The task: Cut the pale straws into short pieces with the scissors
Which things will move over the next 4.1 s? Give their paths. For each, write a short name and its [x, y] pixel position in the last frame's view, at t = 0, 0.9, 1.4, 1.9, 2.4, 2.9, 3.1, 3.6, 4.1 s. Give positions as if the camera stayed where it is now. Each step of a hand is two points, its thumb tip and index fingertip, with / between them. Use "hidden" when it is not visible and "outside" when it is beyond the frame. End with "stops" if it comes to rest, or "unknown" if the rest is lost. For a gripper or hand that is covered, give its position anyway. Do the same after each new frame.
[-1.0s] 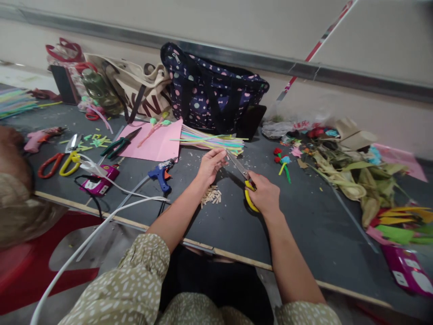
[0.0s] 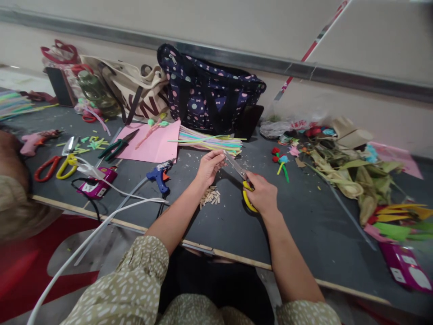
scissors with red and yellow handles: [245, 179] [246, 180] [249, 177] [250, 176] [250, 176] [251, 175] [247, 180] [260, 199] [280, 222]
short pale straw piece: [223, 153] [224, 154] [225, 154] [223, 151] [223, 152] [215, 164] [206, 187] hidden hidden
left hand: [226, 156]/[223, 153] [226, 156]/[223, 154] [226, 155]/[223, 151] [224, 154]/[224, 147] [225, 155]/[225, 149] [215, 169]/[217, 165] [205, 189]/[209, 184] [190, 195]/[191, 188] [201, 202]/[202, 199]
right hand: [247, 186]/[245, 172] [248, 186]/[245, 173] [250, 185]/[248, 171] [252, 184]/[252, 170] [253, 183]/[252, 171] [253, 183]/[252, 171] [249, 187]/[248, 174] [260, 208]/[263, 195] [277, 226]/[268, 211]

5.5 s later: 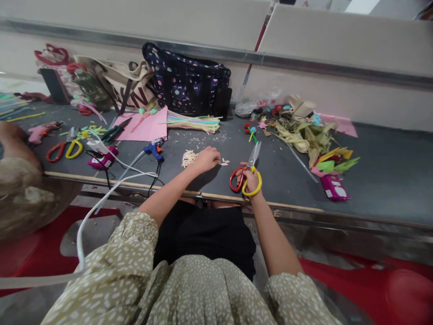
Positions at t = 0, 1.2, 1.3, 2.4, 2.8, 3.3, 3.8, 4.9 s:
scissors with red and yellow handles: [250, 170] [224, 146] [224, 142] [216, 149] stops
short pale straw piece: [222, 162] [200, 132] [200, 132] [190, 129] stops
left hand: [217, 160]/[218, 161] [201, 135]/[203, 135] [200, 135]/[202, 136] [191, 131]/[191, 132] stops
right hand: [243, 171]/[243, 164] [227, 154]/[229, 139] [226, 151]/[229, 138] [216, 158]/[220, 146] stops

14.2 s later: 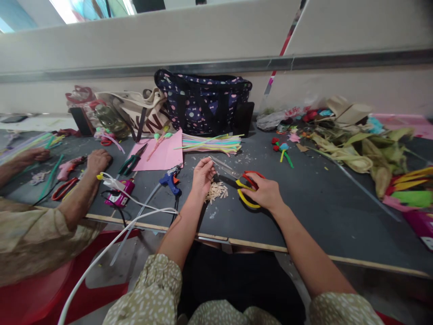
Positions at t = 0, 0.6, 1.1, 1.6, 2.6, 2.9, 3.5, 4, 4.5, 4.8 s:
right hand: [242, 188]/[246, 175] [242, 189]/[246, 176] [242, 189]/[245, 176] [241, 189]/[245, 176] [243, 188]/[246, 175] [243, 187]/[249, 173] [241, 188]/[246, 174] [242, 188]/[246, 174] [244, 185]/[250, 173] [247, 182]/[254, 170]

